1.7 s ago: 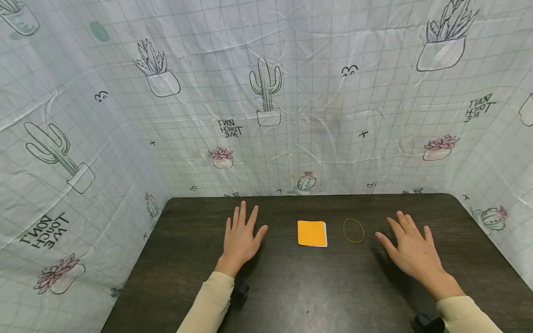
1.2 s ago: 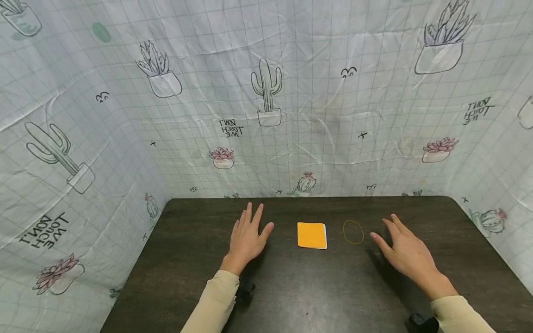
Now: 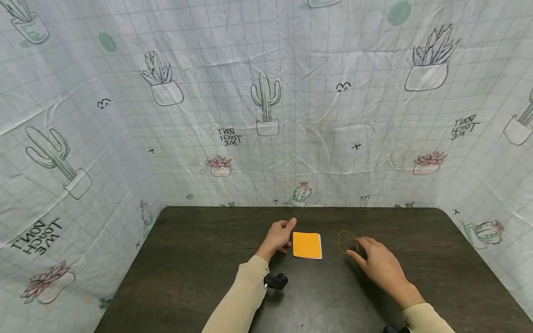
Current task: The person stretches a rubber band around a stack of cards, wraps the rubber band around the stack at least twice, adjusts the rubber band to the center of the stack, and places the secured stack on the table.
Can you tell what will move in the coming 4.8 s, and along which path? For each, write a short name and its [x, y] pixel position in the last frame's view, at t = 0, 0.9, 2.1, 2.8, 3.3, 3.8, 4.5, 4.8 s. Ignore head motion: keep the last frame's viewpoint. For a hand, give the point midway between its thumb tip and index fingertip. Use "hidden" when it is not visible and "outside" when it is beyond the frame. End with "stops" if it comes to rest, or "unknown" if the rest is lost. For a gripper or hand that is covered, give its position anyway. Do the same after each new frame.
stack of orange-topped square cards: [307, 245] [307, 245] [307, 241] [309, 243] [310, 246] [306, 238] stops
left hand: [302, 220] [308, 228] [306, 236] [309, 234] [311, 241] [309, 234] [309, 228] [307, 229]

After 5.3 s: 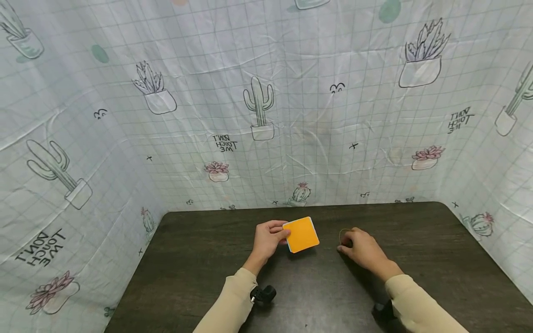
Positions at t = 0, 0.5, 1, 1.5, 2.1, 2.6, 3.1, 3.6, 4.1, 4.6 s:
thin yellow rubber band: [344, 237] [344, 237] [341, 240] [348, 229] [351, 226] [344, 225] [348, 227] [334, 229] [322, 233] [315, 232]
right hand: [349, 247] [352, 250] [345, 237] [361, 227] [358, 217] [348, 219] [350, 217] [337, 219] [326, 225] [322, 228]

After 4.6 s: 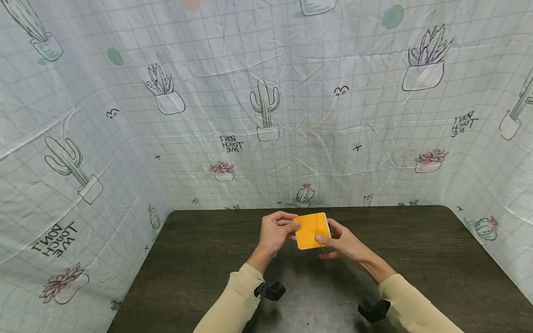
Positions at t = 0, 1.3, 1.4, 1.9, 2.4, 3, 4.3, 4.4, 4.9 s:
stack of orange-topped square cards: [311, 231] [302, 217] [302, 218] [303, 216] [304, 215] [300, 212] [301, 214] [302, 215] [306, 221]
thin yellow rubber band: [317, 232] [309, 223] [309, 223] [305, 224] [302, 222] [308, 226] [306, 227] [307, 228] [311, 230]
left hand: [308, 220] [297, 210] [297, 210] [297, 210] [298, 211] [296, 208] [296, 205] [297, 205] [302, 209]
right hand: [325, 228] [317, 251] [315, 253] [308, 250] [308, 245] [331, 226] [331, 221] stops

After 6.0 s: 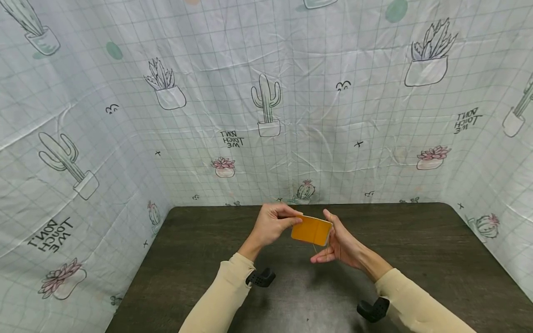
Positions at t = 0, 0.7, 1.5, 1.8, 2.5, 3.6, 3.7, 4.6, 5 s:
stack of orange-topped square cards: [311, 230] [311, 234] [306, 220] [305, 219] [306, 220] [305, 222] [302, 223] stops
thin yellow rubber band: [316, 236] [317, 236] [312, 220] [311, 218] [313, 220] [311, 223] [309, 225] [305, 228] [305, 227]
left hand: [310, 217] [311, 219] [302, 208] [302, 208] [304, 208] [312, 205] [316, 207] stops

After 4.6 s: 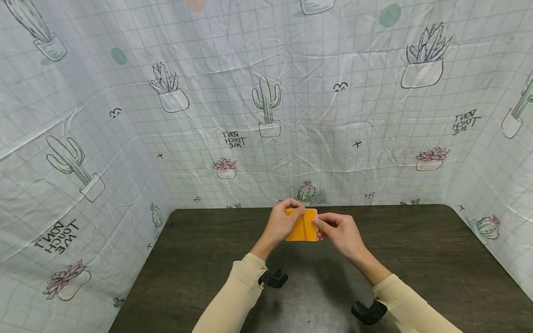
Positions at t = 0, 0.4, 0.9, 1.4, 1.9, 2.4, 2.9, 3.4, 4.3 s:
thin yellow rubber band: [305, 227] [305, 226] [308, 216] [308, 215] [307, 217] [307, 215] [308, 218] [309, 218] [311, 230]
left hand: [313, 208] [315, 206] [319, 223] [317, 224] [309, 207] [311, 207] [311, 211] [303, 211] [305, 225]
right hand: [320, 221] [323, 220] [326, 213] [326, 212] [326, 212] [326, 211] [326, 212] [328, 212] [330, 225]

